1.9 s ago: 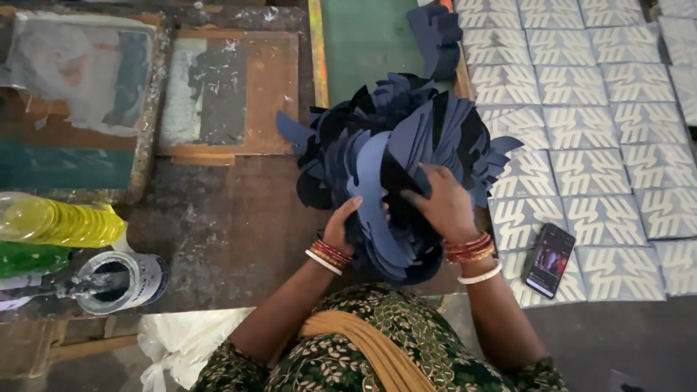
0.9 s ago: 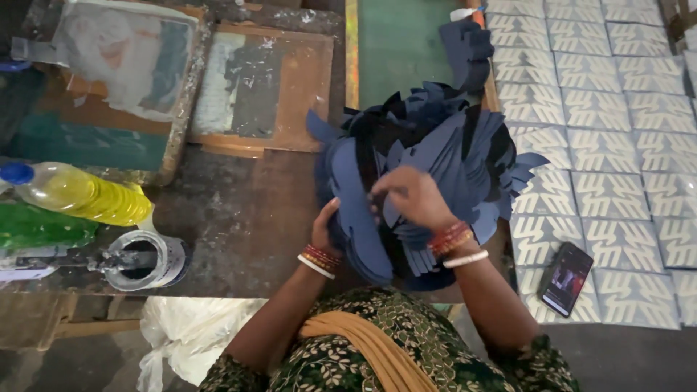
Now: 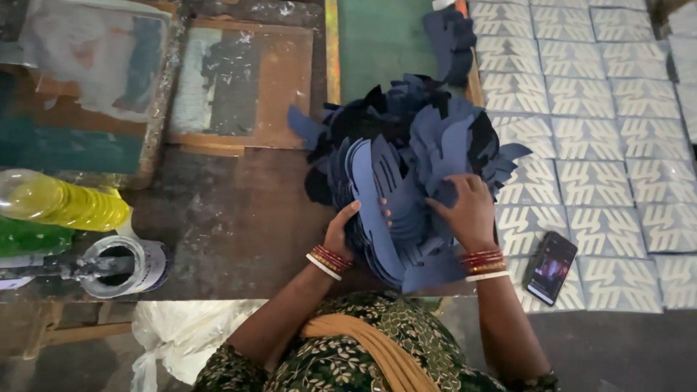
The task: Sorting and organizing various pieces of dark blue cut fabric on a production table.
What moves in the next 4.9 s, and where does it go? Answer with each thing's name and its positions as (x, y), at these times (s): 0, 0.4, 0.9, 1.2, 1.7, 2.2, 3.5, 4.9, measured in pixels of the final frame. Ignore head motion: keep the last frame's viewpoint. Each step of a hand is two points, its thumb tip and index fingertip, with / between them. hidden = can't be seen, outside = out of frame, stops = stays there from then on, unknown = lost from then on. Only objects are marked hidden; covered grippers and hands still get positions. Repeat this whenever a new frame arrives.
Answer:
stack of blue fabric cutouts: (368, 209) (378, 210) (389, 211) (393, 205) (389, 210) (386, 210) (385, 198) (350, 181)
left hand: (356, 203)/(382, 202) (369, 202)/(393, 202) (381, 208)/(403, 206) (390, 206)/(402, 204) (380, 210)/(402, 205) (375, 204)/(398, 202) (380, 202)/(398, 197) (331, 174)/(359, 171)
right hand: (429, 200)/(449, 180) (452, 207)/(452, 182) (467, 187)/(465, 183) (409, 218)/(412, 207) (462, 182)/(475, 165) (503, 171)/(516, 161) (400, 213)/(404, 208) (462, 284)/(470, 259)

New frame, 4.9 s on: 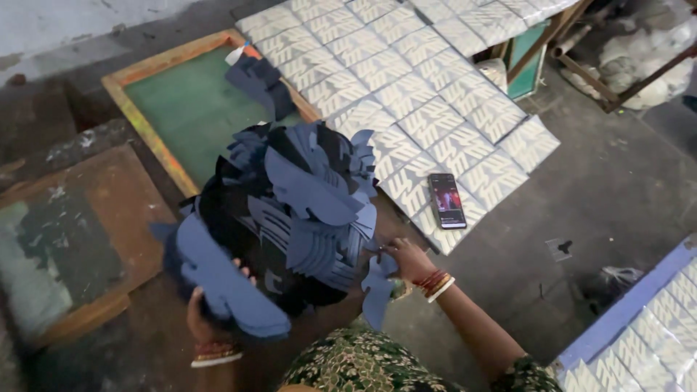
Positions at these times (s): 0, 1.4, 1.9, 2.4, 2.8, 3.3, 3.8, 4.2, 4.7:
stack of blue fabric cutouts: (223, 278) (246, 338) (232, 337) (235, 351) (226, 337) (213, 351) (210, 338) (211, 342) (207, 336)
left hand: (198, 287)/(227, 261) (257, 331)/(251, 311) (222, 363)/(190, 336) unknown
right hand: (386, 279)/(378, 253) (254, 328)/(213, 323) (256, 324)/(226, 310) (274, 317)/(249, 281) (258, 317)/(230, 294) (263, 311)/(235, 284) (246, 316)/(225, 305) (257, 312)/(232, 277) (235, 329)/(197, 300)

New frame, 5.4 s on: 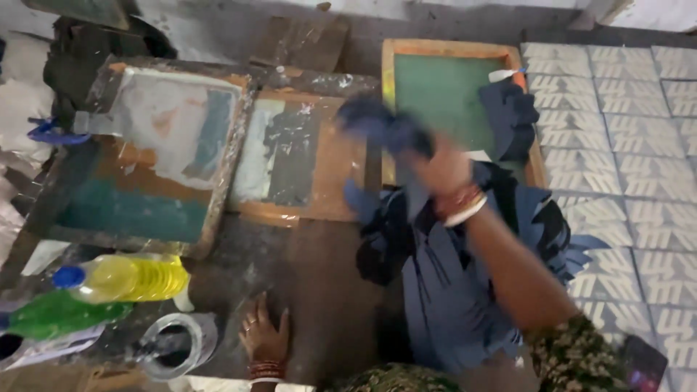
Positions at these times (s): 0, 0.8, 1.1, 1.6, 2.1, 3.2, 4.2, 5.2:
stack of blue fabric cutouts: (387, 128) (498, 102) (501, 95) (488, 118) stops
left hand: (285, 310)/(258, 292) (285, 315)/(266, 305) (289, 307)/(268, 294) (298, 304)/(284, 291) (435, 315)/(441, 308) (409, 295)/(412, 275) (408, 302)/(415, 283) (420, 299)/(425, 278)
right hand: (405, 155)/(427, 134) (488, 126)/(514, 105) (492, 115)/(505, 98) (482, 270)/(499, 247) (486, 271)/(493, 267) (467, 275)/(483, 263) (479, 295)/(490, 282) (478, 288)/(491, 276)

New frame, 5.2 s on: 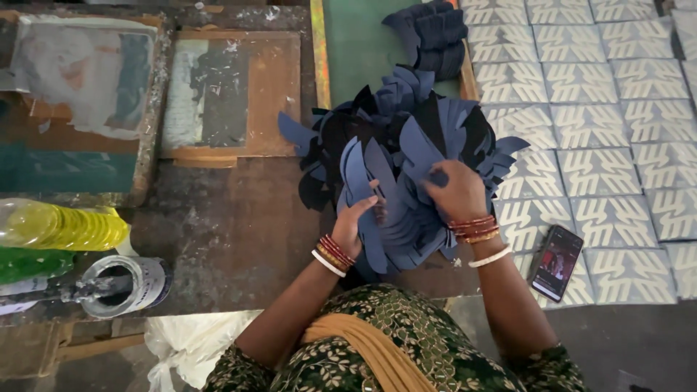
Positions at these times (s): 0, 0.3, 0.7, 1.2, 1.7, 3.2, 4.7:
left hand: (371, 196)/(376, 181) (370, 195)/(374, 179) (377, 194)/(387, 185) (355, 186)/(374, 181) (379, 201)/(371, 176) (385, 206)/(391, 195) (372, 198)/(368, 183)
right hand: (424, 181)/(434, 168) (454, 167)/(460, 162) (407, 185)/(416, 178) (427, 170)/(420, 161) (440, 170)/(444, 163) (396, 189)/(387, 167) (419, 189)/(424, 186)

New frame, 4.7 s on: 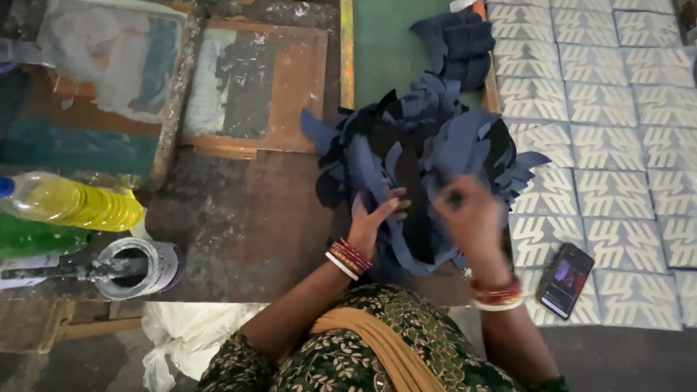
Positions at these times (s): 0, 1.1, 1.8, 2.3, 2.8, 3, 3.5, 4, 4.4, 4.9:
stack of blue fabric cutouts: (376, 196) (353, 212) (404, 211) (414, 217) (413, 211) (415, 213) (415, 217) (415, 213) (412, 206) (418, 208)
left hand: (389, 201)/(386, 186) (355, 198)/(362, 200) (406, 199)/(413, 191) (423, 210)/(428, 211) (413, 194)/(426, 198) (417, 197)/(426, 201) (418, 201)/(427, 203) (415, 194)/(428, 200) (417, 201)/(424, 192) (425, 208)/(436, 208)
right hand: (439, 197)/(444, 194) (414, 164)/(419, 145) (465, 215)/(475, 208) (448, 218)/(454, 211) (463, 207)/(484, 191) (464, 203)/(485, 190) (466, 202)/(486, 190) (482, 195)/(491, 184) (462, 210)/(473, 199) (446, 213)/(450, 201)

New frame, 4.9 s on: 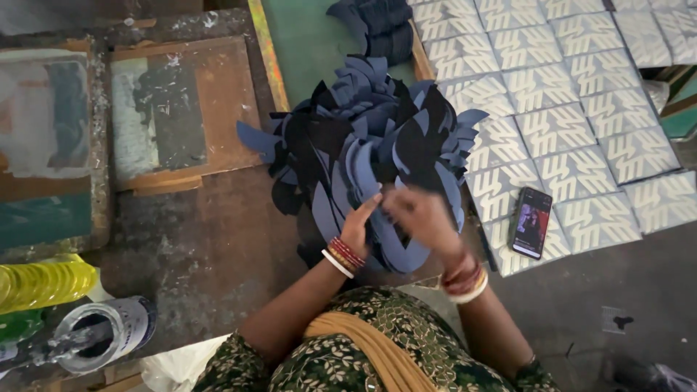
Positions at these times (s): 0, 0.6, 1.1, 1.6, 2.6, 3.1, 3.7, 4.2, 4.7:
stack of blue fabric cutouts: (371, 201) (375, 210) (369, 200) (356, 204) (328, 206) (338, 201) (337, 206) stops
left hand: (377, 201)/(389, 196) (365, 195)/(388, 191) (382, 208)/(380, 187) (360, 202)/(368, 199) (331, 202)/(342, 198) (349, 207)/(352, 190) (338, 204)/(353, 196) (344, 206)/(356, 196) (340, 203)/(354, 197)
right hand: (397, 201)/(398, 187) (422, 214)/(424, 203) (438, 216)/(440, 199) (430, 229)/(469, 200) (412, 202)/(417, 175) (395, 186)/(407, 164) (396, 170)/(401, 155) (391, 187)/(399, 170) (370, 191)/(368, 181)

